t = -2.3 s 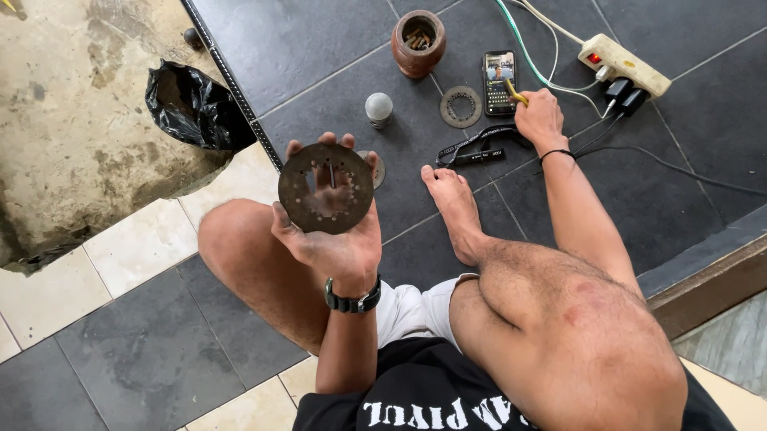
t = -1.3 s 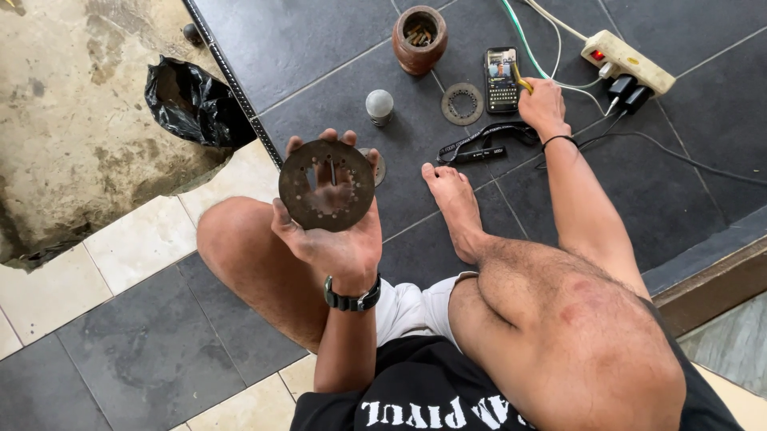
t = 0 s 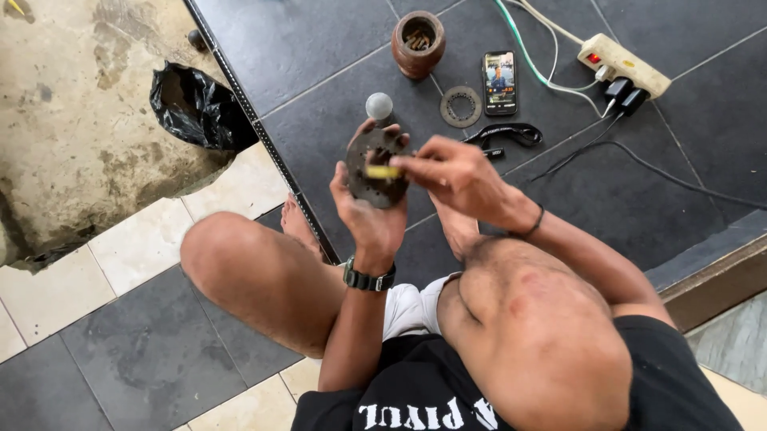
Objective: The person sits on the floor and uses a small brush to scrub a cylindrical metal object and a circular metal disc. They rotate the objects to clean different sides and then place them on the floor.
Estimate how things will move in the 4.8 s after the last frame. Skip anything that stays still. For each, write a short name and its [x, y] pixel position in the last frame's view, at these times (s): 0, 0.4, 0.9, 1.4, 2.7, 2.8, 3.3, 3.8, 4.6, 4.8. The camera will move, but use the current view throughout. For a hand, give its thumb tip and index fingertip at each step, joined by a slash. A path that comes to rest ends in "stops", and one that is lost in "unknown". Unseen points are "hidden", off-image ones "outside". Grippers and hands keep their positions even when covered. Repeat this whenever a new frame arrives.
perforated round metal disc: [378, 169] [364, 167] [368, 175] [370, 186] [362, 194] [355, 197] [379, 196] [376, 207] [353, 199] [386, 198]
small yellow-handled wire brush: [410, 171] [389, 191] [388, 151] [413, 137] [410, 123] [387, 173] [431, 129] [433, 128] stops
left hand: [338, 163]/[367, 122] [322, 163]/[355, 122] [329, 169]/[358, 127] [331, 176]/[362, 141] [331, 186]/[360, 150] [328, 188]/[367, 148] [351, 179]/[389, 150] [331, 191]/[391, 146] [305, 186]/[357, 138] [329, 184]/[384, 144]
right hand: [412, 175]/[398, 166] [392, 192]/[375, 184] [389, 166]/[376, 152] [377, 156]/[388, 142] [370, 151]/[390, 139] [354, 203]/[376, 186] [381, 173]/[404, 161] [463, 73]/[479, 71] [548, 265]/[529, 248] [398, 161]/[421, 135]

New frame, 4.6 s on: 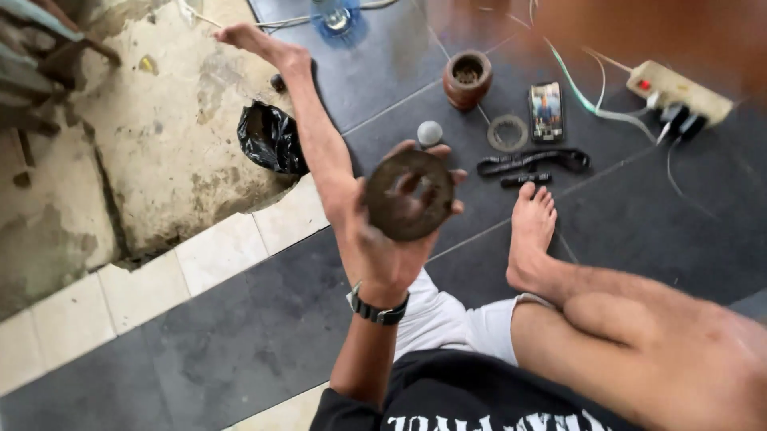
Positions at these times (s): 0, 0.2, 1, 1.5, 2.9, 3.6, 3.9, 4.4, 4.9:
perforated round metal disc: [409, 195] [437, 198] [449, 202] [438, 195] [415, 200] [411, 199] [405, 196] stops
small yellow-handled wire brush: [487, 127] [487, 126] [492, 96] [484, 120] [453, 156] [449, 152] [446, 150] stops
left hand: [368, 180]/[416, 143] [388, 182]/[439, 150] [406, 176]/[453, 158] [398, 181]/[445, 158] [393, 183]/[422, 165] [384, 182]/[418, 151] [377, 186]/[408, 164] stops
right hand: [594, 257]/[575, 238] [452, 159]/[474, 136] [441, 108]/[463, 120] [428, 158]/[467, 142] [412, 183]/[439, 172] [418, 162]/[435, 158] [404, 182]/[433, 171] [396, 186]/[427, 175] [392, 183]/[421, 173]

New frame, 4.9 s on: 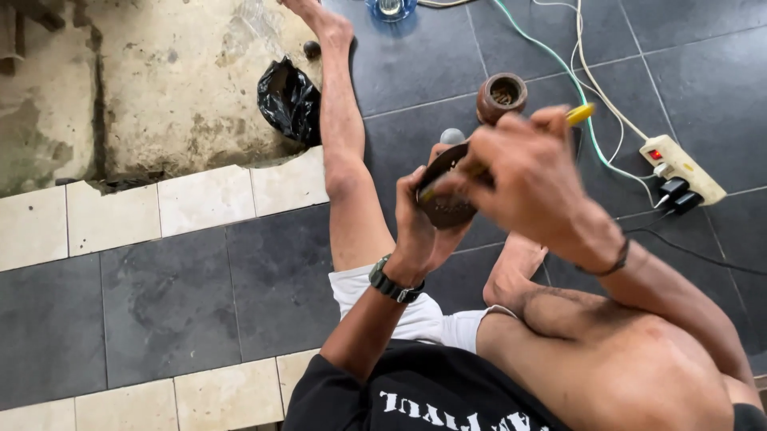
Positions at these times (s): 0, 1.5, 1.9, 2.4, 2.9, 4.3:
small yellow-handled wire brush: [503, 156] [590, 103] [595, 109] [563, 126] stops
left hand: [421, 170]/[460, 155] [417, 160]/[474, 132] [415, 165]/[470, 132] [407, 167]/[461, 139] [402, 163]/[456, 141] [398, 158]/[450, 140]
right hand: [444, 173]/[477, 170] [534, 92]/[565, 100] [572, 107]/[592, 89] [555, 126]/[564, 109] stops

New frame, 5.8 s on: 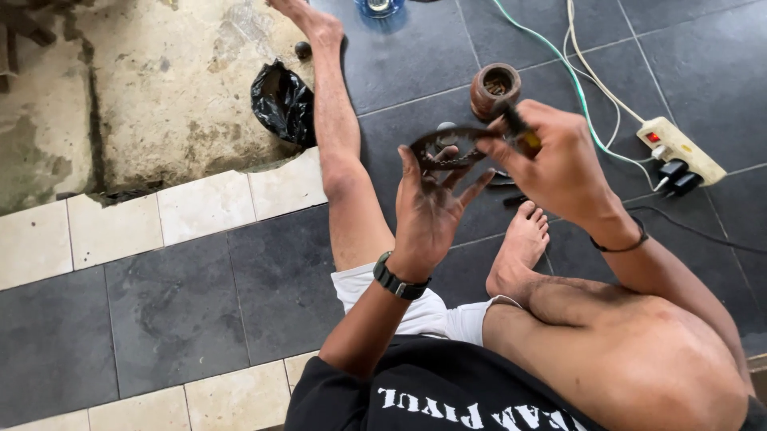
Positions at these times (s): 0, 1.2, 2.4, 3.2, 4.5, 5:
perforated round metal disc: [453, 148] [440, 176] [455, 190] [460, 194] [451, 202] [453, 203]
small yellow-handled wire brush: [525, 135] [464, 176] [506, 143] [528, 134] [509, 150] [523, 147]
left hand: [396, 153]/[438, 150] [404, 140]/[444, 131] [434, 161]/[464, 151] [441, 163]/[470, 158] [430, 170]/[457, 168] [433, 171]/[463, 165]
right hand: [481, 150]/[488, 143] [450, 177]/[447, 167] [462, 182]/[467, 173] [478, 175]/[480, 169] [466, 176]/[468, 179] [466, 177]/[474, 181]

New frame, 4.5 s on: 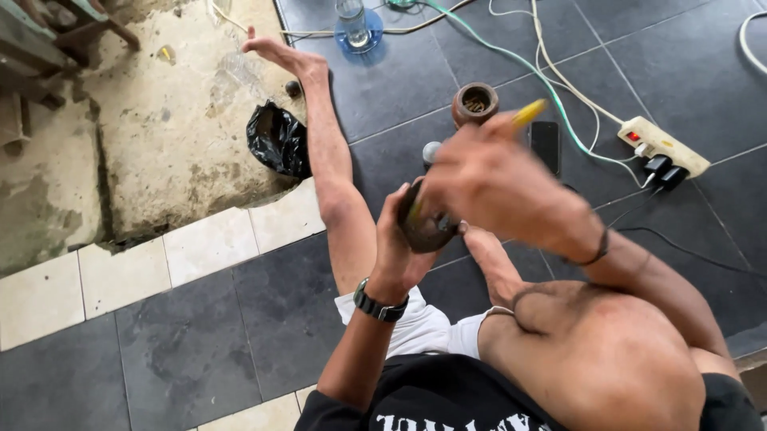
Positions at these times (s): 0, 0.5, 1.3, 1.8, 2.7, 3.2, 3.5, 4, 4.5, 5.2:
perforated round metal disc: [427, 215] [429, 217] [434, 220] [435, 222] [432, 216] [431, 209] [427, 214] [430, 210] [432, 201] [417, 185]
small yellow-handled wire brush: [472, 162] [485, 157] [477, 177] [479, 176] [486, 146] [489, 144] [466, 176] [482, 172] [491, 157] [611, 42]
left hand: [403, 187]/[428, 182] [405, 189]/[434, 179] [412, 185]/[434, 188] [415, 184]/[433, 192] [406, 181]/[432, 177] [407, 181]/[439, 170] [407, 183]/[437, 174] [414, 176]/[444, 175] [415, 168]/[448, 166] [385, 156]/[447, 140]
right hand: [436, 190]/[437, 193] [435, 192]/[443, 194] [448, 191]/[454, 198] [446, 194]/[455, 199] [441, 186]/[446, 193] [439, 182]/[441, 179] [445, 190]/[439, 202] [445, 201]/[439, 204] [443, 195]/[432, 193] [558, 44]/[578, 56]

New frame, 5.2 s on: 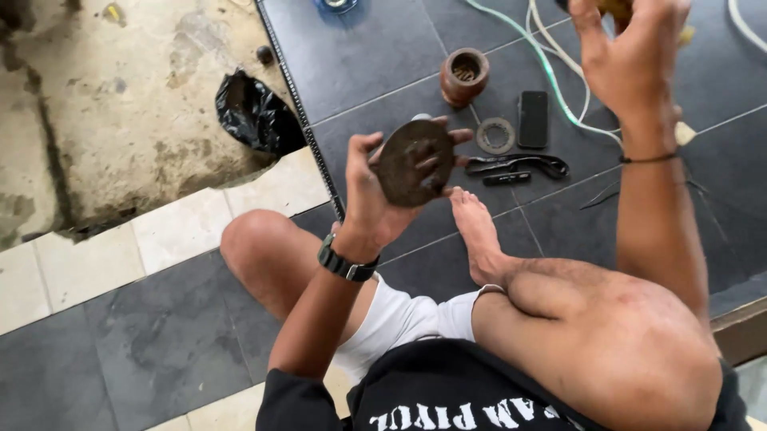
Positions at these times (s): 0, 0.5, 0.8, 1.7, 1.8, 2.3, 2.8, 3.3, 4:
small yellow-handled wire brush: [626, 10] [532, 151] [500, 116] [438, 141] [462, 121] [466, 119] [472, 117] [467, 120] [446, 144]
left hand: [381, 131]/[448, 114] [368, 132]/[421, 114] [373, 139]/[417, 119] [383, 144]/[418, 127] [386, 144]/[419, 127] stops
right hand: [569, 9]/[589, 23] [508, 155]/[522, 133] [486, 109]/[486, 110] [409, 153]/[422, 151] [421, 142]/[431, 140] [423, 138]/[435, 139] [426, 140]/[436, 138] [424, 138]/[439, 141] [418, 150]/[428, 152]

